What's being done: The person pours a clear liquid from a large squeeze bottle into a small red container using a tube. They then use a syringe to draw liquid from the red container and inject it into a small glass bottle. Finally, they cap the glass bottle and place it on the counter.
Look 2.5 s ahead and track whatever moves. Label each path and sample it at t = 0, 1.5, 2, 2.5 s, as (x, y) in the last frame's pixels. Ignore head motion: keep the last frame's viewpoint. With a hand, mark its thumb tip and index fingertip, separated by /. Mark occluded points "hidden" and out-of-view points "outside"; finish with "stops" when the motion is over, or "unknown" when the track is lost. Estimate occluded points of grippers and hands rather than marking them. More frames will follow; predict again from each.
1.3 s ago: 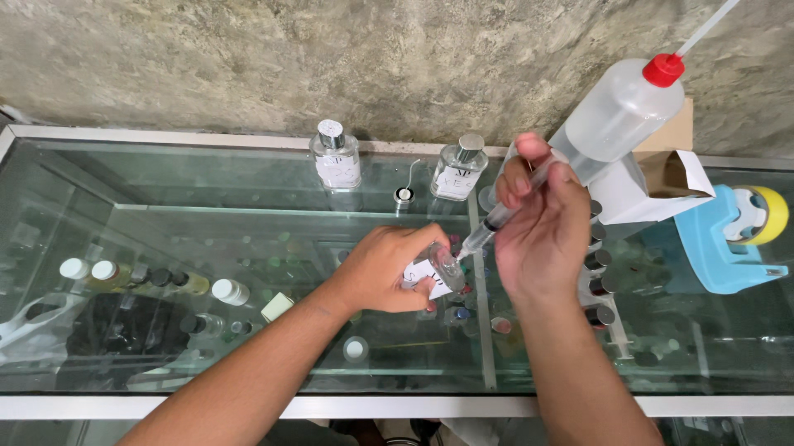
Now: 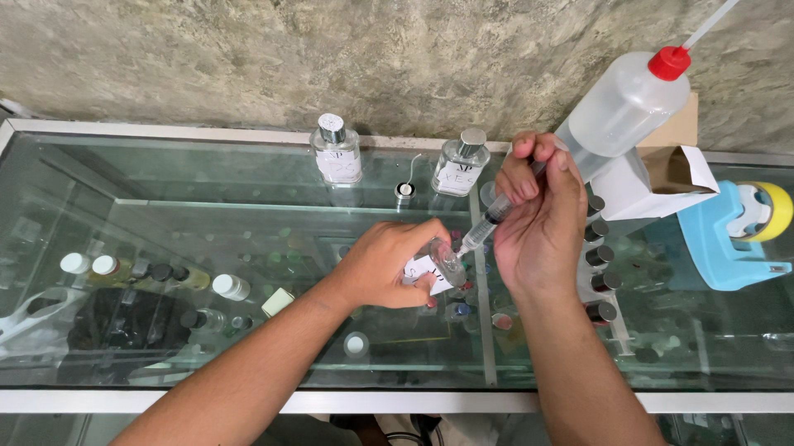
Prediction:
small labeled glass perfume bottle: (434, 269) (425, 253) (414, 242) (439, 294)
clear plastic syringe: (499, 211) (647, 202) (527, 347) (471, 343)
left hand: (432, 286)/(440, 256) (416, 270)/(428, 239) (411, 254)/(415, 222) (437, 310)/(430, 273)
right hand: (559, 153)/(542, 159) outside/(772, 142) (526, 402)/(541, 388) (481, 406)/(457, 384)

